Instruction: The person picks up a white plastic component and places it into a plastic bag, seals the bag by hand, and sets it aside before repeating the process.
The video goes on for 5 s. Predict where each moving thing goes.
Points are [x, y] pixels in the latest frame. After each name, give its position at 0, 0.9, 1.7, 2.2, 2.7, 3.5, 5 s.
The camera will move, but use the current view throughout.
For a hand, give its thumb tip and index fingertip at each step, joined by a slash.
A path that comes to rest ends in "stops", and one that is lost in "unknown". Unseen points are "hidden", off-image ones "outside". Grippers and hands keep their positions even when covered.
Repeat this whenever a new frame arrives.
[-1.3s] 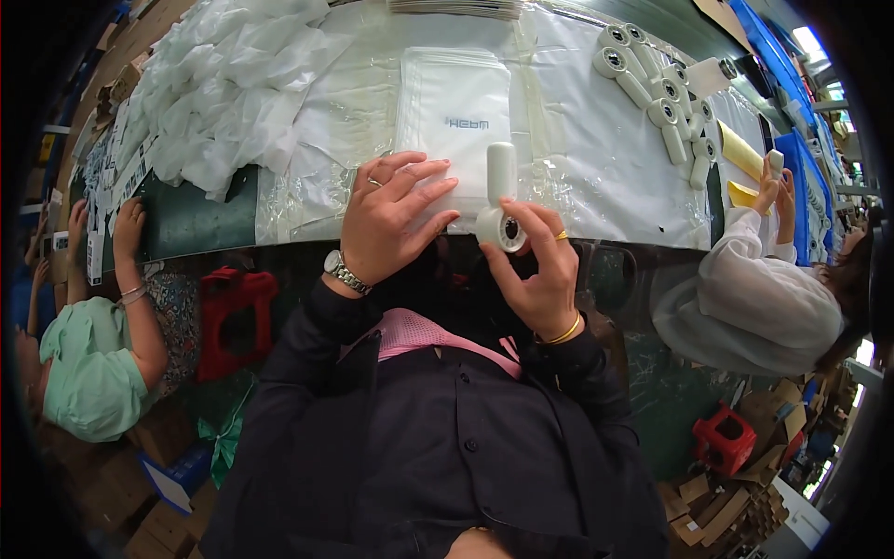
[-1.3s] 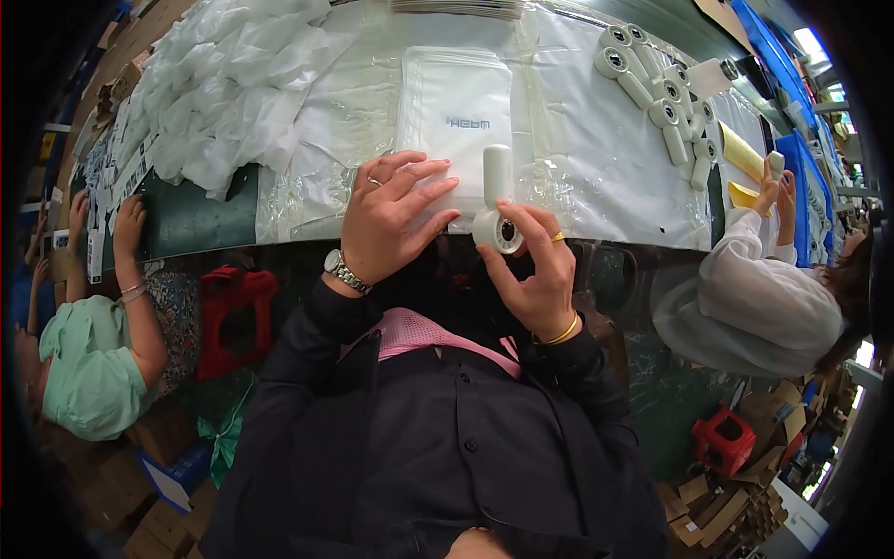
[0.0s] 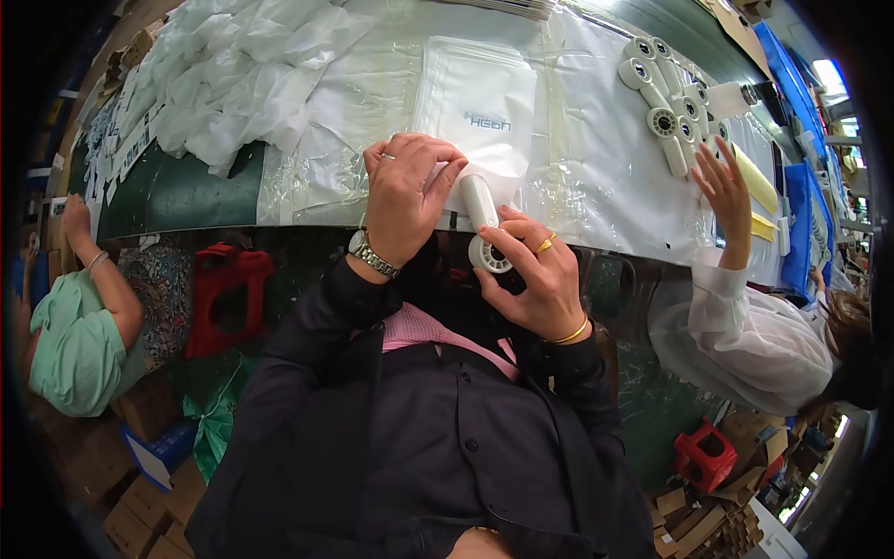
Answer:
white handheld mini fan: [483, 226] [480, 176] [473, 102] stops
thin adhesive backing strip: hidden hidden hidden [472, 220] [472, 220] [432, 207] [430, 217]
left hand: [459, 165]/[456, 159] [464, 176]/[460, 165] [466, 162]/[485, 110] [431, 197]/[425, 153] [433, 187]/[419, 149] [432, 184]/[424, 147] [432, 186]/[422, 134]
right hand: [489, 266]/[486, 227] [482, 208]/[499, 180] [515, 197]/[530, 176] [521, 203]/[538, 183] [521, 204]/[534, 184] [435, 204]/[446, 193] [442, 213]/[448, 206]

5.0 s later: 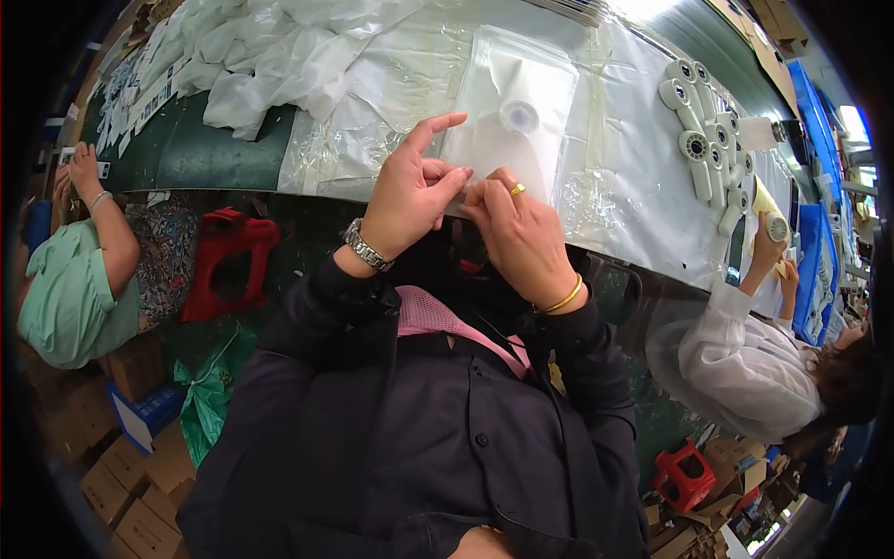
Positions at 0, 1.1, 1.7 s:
white handheld mini fan: [518, 108] [518, 108] [504, 120]
translucent white plastic bag: [511, 131] [508, 130] [502, 149]
thin adhesive backing strip: [464, 205] [485, 216] [593, 257]
left hand: [466, 175]/[461, 121] [469, 177]/[468, 128] [437, 201]/[451, 175]
right hand: [472, 204]/[479, 197] [493, 215]/[505, 212] [611, 258]/[614, 250]

